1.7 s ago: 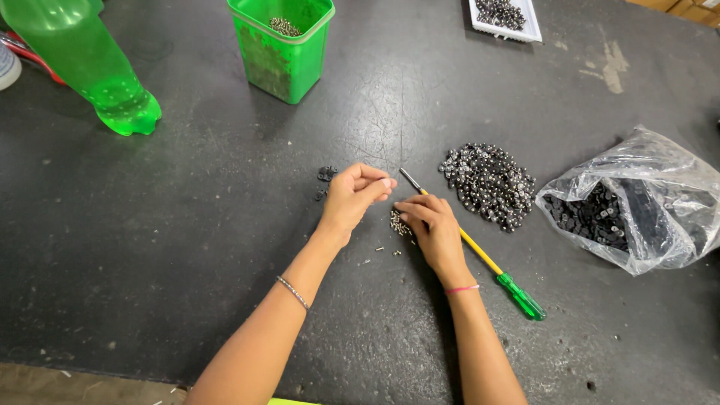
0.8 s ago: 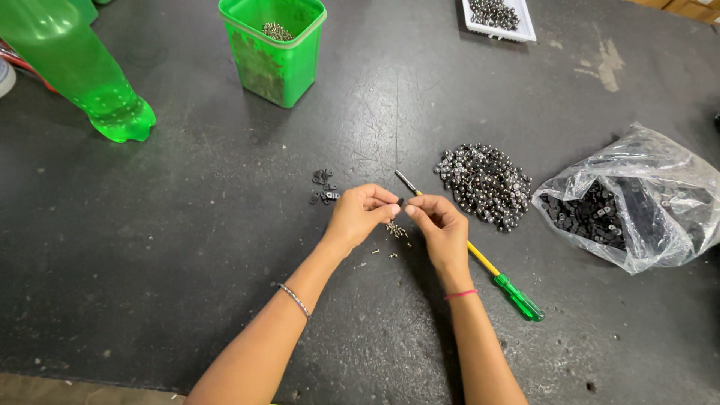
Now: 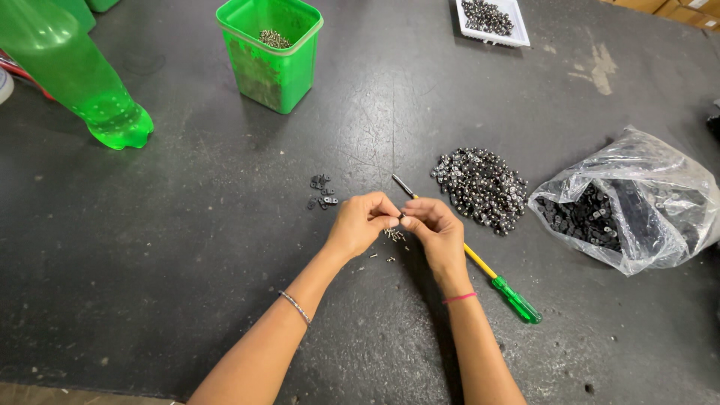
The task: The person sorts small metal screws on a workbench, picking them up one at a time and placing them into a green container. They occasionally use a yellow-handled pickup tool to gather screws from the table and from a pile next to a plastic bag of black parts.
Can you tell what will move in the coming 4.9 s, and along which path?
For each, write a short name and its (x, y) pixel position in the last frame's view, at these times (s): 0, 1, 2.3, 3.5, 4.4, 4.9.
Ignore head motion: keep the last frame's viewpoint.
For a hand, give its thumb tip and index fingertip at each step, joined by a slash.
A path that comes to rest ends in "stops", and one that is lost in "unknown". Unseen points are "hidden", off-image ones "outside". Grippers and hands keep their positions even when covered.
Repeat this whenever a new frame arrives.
left hand: (395, 220)/(393, 216) (396, 219)/(394, 216) (310, 174)/(307, 170) (370, 196)/(371, 184) (381, 203)/(383, 194) (390, 206)/(391, 200)
right hand: (407, 220)/(411, 208) (403, 219)/(408, 217) (423, 216)/(417, 206) (390, 224)/(388, 215) (401, 221)/(398, 214) (414, 211)/(414, 202)

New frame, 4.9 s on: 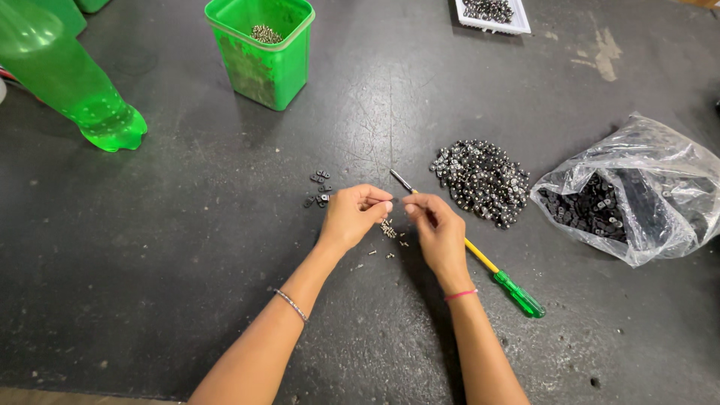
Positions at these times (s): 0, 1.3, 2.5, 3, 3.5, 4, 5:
small black plastic part: (395, 200) (407, 212) (378, 185) (383, 187) (380, 190) (406, 207) (409, 217)
left hand: (388, 205)/(388, 198) (400, 214)/(402, 207) (376, 189)/(382, 183) (382, 192)/(383, 189) (381, 194)/(381, 192) (399, 210)/(399, 207) (402, 219)/(399, 215)
right hand: (411, 209)/(411, 201) (410, 214)/(410, 207) (404, 221)/(403, 217) (410, 216)/(409, 207) (410, 215)/(412, 208) (413, 214)/(417, 208) (411, 220)/(412, 214)

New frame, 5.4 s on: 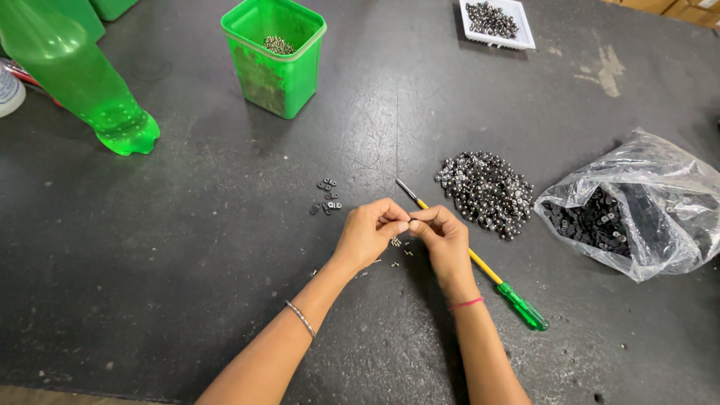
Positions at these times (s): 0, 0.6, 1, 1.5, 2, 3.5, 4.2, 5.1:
yellow screwdriver with green handle: (471, 254) (471, 254) (476, 259) (481, 257) (459, 252) (465, 246) (468, 239) (472, 237)
small black plastic part: (409, 220) (403, 204) (390, 193) (371, 184) (366, 183) (371, 190) stops
left hand: (406, 223)/(405, 220) (399, 204)/(402, 199) (383, 197)/(388, 192) (366, 186)/(373, 179) (361, 184)/(368, 179) (368, 191)/(372, 185) stops
right hand: (413, 223)/(413, 220) (431, 215)/(432, 212) (438, 223)/(443, 221) (443, 213)/(445, 209) (417, 225)/(423, 217) (426, 218)/(426, 218) (429, 221)/(438, 219) (430, 222)/(442, 217)

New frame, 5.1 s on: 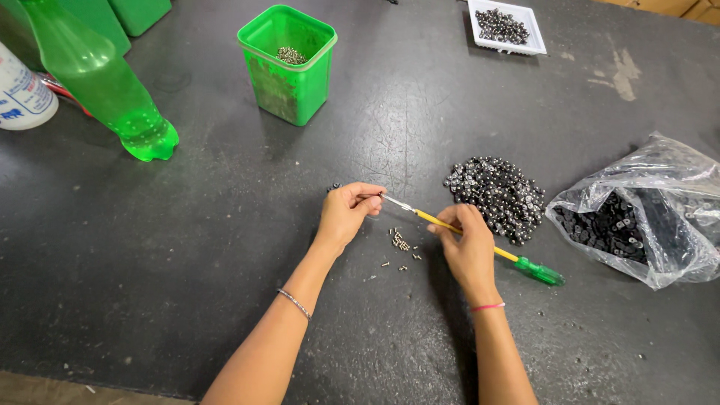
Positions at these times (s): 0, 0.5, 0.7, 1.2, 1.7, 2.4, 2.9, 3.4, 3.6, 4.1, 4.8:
yellow screwdriver with green handle: (472, 240) (473, 238) (474, 239) (476, 239) (490, 262) stops
small black plastic part: hidden hidden hidden hidden hidden hidden hidden hidden hidden (340, 185) (387, 207)
left hand: (378, 199)/(383, 190) (377, 199)/(382, 190) (379, 199)/(384, 191) (378, 197)/(385, 190) (377, 195)/(388, 188) (394, 212)/(394, 193) (308, 161)/(310, 152) (327, 184)/(327, 178) (331, 193)/(334, 184) (334, 179)/(333, 179) (386, 210)/(388, 197)
right hand: (433, 226)/(445, 220) (434, 225)/(444, 223) (440, 219)/(441, 222) (441, 217)/(442, 220) (443, 219)/(445, 210) (438, 217)/(441, 213) (478, 213)/(493, 191) (467, 209)/(468, 198) (435, 219)/(433, 206) (405, 234)/(394, 222) (399, 234)/(399, 228)

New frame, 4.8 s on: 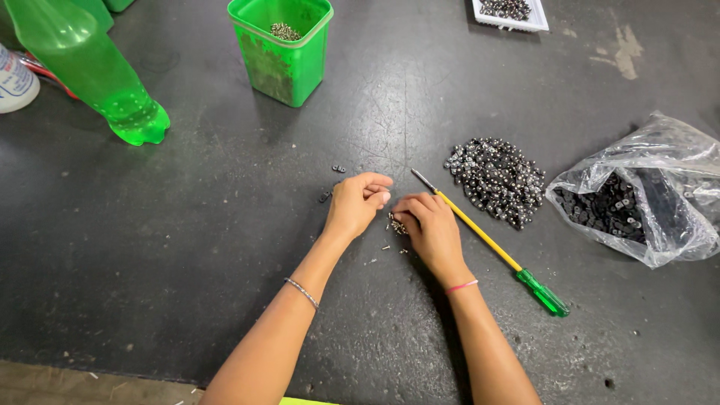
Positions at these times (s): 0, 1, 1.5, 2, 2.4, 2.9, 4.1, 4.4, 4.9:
small black plastic part: (387, 190) (412, 201) (421, 204) (394, 174) (374, 167) (381, 169) (395, 181) (401, 187) (406, 191)
left hand: (385, 194)/(388, 181) (405, 202)/(406, 197) (411, 205)/(413, 200) (388, 179)/(386, 175) (376, 171)/(380, 163) (379, 175)/(386, 171) (391, 187)/(393, 182) (396, 192)/(395, 188) (398, 195)/(399, 190)
right hand: (399, 217)/(399, 211) (417, 204)/(420, 196) (429, 206)/(425, 203) (418, 212)/(415, 201) (417, 226)/(413, 215) (413, 224)/(413, 218) (421, 210)/(422, 204) (428, 204)/(427, 195) (434, 198)/(433, 192)

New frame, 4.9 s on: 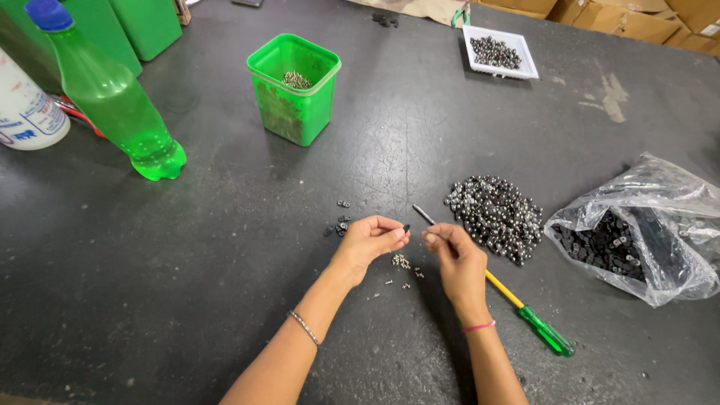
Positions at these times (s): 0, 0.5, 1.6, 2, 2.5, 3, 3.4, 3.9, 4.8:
yellow screwdriver with green handle: (493, 280) (493, 280) (493, 280) (493, 280) (482, 271) (467, 266) (470, 268) (471, 263) (474, 263)
small black plastic part: (406, 228) (414, 234) (418, 239) (418, 233) (376, 199) (374, 202) (377, 206) stops
left hand: (398, 232)/(400, 228) (403, 237)/(405, 233) (413, 247)/(413, 241) (410, 236)/(414, 228) (373, 204)/(380, 199) (370, 205)/(377, 199) (373, 208)/(378, 202) (373, 211)/(378, 206) (376, 214)/(379, 209)
right hand: (433, 236)/(432, 230) (424, 240)/(425, 233) (421, 244)/(422, 239) (430, 239)/(428, 235) (444, 235)/(448, 233) (425, 241)/(430, 234) (426, 243)/(435, 237) stops

